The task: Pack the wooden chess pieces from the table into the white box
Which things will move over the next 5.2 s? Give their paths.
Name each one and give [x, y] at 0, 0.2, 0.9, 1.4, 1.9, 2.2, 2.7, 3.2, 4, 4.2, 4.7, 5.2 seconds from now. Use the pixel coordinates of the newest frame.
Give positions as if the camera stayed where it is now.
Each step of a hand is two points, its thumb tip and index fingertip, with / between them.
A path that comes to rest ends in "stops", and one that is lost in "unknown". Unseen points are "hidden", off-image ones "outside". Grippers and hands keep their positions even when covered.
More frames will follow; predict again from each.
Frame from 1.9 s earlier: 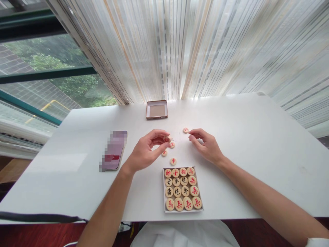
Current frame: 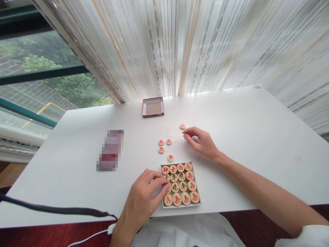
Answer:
round wooden chess piece with red 士: [182, 126] [182, 126] [182, 126] [182, 126] [182, 126] [181, 126] [174, 128] [175, 147] stops
left hand: [165, 184]/[169, 182] [164, 185]/[169, 183] [164, 187]/[170, 184] [164, 182]/[168, 178] [164, 115]/[166, 115] [183, 129]/[183, 123] [177, 133]/[176, 127] [179, 153]/[175, 144] [177, 153]/[178, 145] stops
right hand: [185, 135]/[183, 134] [185, 135]/[182, 134] [185, 135]/[183, 134] [185, 135]/[183, 134] [189, 130]/[186, 129] [191, 127]/[189, 127] [190, 129]/[188, 127] [182, 145]/[182, 145] [180, 148]/[183, 148] stops

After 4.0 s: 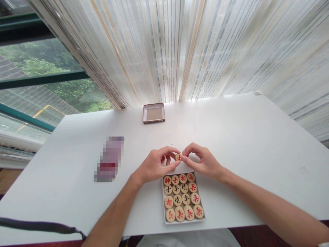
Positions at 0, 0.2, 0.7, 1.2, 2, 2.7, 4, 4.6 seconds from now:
round wooden chess piece with red 士: [178, 157] [179, 157] [179, 157] [179, 156] [179, 155] [179, 156] [173, 153] [173, 151]
left hand: [180, 163]/[180, 154] [179, 162]/[181, 154] [180, 162]/[180, 154] [180, 161]/[180, 153] [179, 160]/[180, 152] [179, 161]/[179, 153] [174, 152]/[175, 148] [173, 151]/[174, 148]
right hand: [183, 158]/[185, 157] [183, 158]/[185, 157] [183, 158]/[185, 158] [183, 160]/[183, 156] [183, 160]/[182, 154] [183, 161]/[181, 156] [181, 167]/[182, 158] [179, 184]/[175, 174]

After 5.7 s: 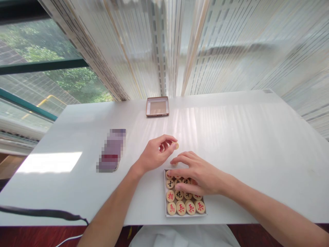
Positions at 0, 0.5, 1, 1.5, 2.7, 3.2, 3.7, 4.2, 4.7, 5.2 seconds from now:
round wooden chess piece with red 士: [176, 145] [176, 145] [178, 145] [181, 149] [167, 180] [170, 184] stops
left hand: [176, 145]/[177, 142] [178, 146]/[176, 142] [178, 148]/[179, 141] [183, 154]/[182, 147] [168, 181]/[168, 178] [170, 186]/[169, 184] [170, 186]/[170, 185] [170, 185]/[172, 185] [169, 181]/[170, 183] [169, 134]/[170, 134]
right hand: [177, 187]/[169, 176] [187, 153]/[187, 156] [187, 151]/[186, 145] [185, 154]/[183, 149] [189, 151]/[184, 148] [189, 151]/[184, 148] [189, 151]/[184, 148] [188, 151]/[184, 148] [188, 151]/[184, 148] [190, 147]/[185, 144]

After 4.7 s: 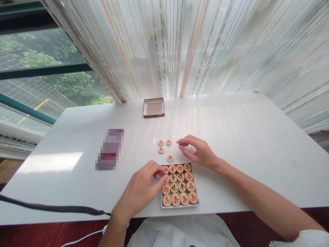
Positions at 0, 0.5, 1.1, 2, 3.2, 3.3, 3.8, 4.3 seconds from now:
round wooden chess piece with red 车: [170, 158] [170, 158] [170, 158] [170, 158] [169, 150] stops
left hand: [164, 176]/[165, 177] [163, 131]/[164, 132] [169, 126]/[170, 128] [160, 153]/[162, 149] [162, 152]/[161, 149] [162, 152]/[161, 149] [160, 143]/[160, 142] [163, 155]/[163, 150]
right hand: [182, 147]/[177, 145] [183, 144]/[179, 141] [183, 142]/[179, 140] [177, 157]/[170, 157] [177, 151]/[170, 152] [177, 151]/[171, 152] [182, 145]/[170, 144] [186, 146]/[171, 145]

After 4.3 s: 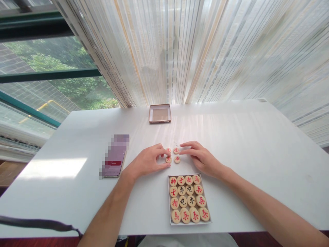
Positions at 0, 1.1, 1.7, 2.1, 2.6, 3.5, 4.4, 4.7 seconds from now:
round wooden chess piece with red 车: [168, 160] [179, 158] [181, 159] [182, 158] [182, 158] [186, 155] [181, 190] [180, 190]
left hand: [170, 165]/[171, 158] [180, 164]/[182, 156] [182, 164]/[182, 157] [180, 162]/[181, 156] [180, 162]/[181, 155] [180, 180]/[181, 171] [180, 180]/[179, 175] [180, 180]/[178, 175]
right hand: [194, 155]/[179, 154] [184, 161]/[185, 160] [184, 162]/[184, 159] [184, 162]/[184, 158] [184, 164]/[183, 157] [187, 158]/[185, 153] [187, 193]/[187, 196] [184, 194]/[185, 197]

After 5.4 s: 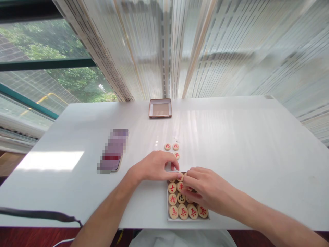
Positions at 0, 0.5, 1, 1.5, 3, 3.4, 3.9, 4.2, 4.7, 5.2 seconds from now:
round wooden chess piece with red 炮: [168, 147] [168, 147] [168, 147] [168, 147] [185, 154] [189, 155] [184, 156] [184, 157] [184, 156] [190, 149]
left hand: [180, 176]/[178, 172] [179, 165]/[176, 167] [167, 150]/[168, 142] [168, 149]/[168, 144] [182, 162]/[184, 151] [179, 166]/[180, 159] [181, 161]/[181, 154] [181, 161]/[182, 154] [181, 160]/[181, 155] [177, 181]/[178, 170]
right hand: [183, 188]/[187, 191] [184, 180]/[192, 185] [191, 154]/[188, 154] [191, 152]/[187, 152] [189, 157]/[185, 151] [191, 153]/[185, 150] [186, 163]/[183, 154] [185, 164]/[183, 154] [186, 163]/[183, 154] [191, 155]/[189, 147]

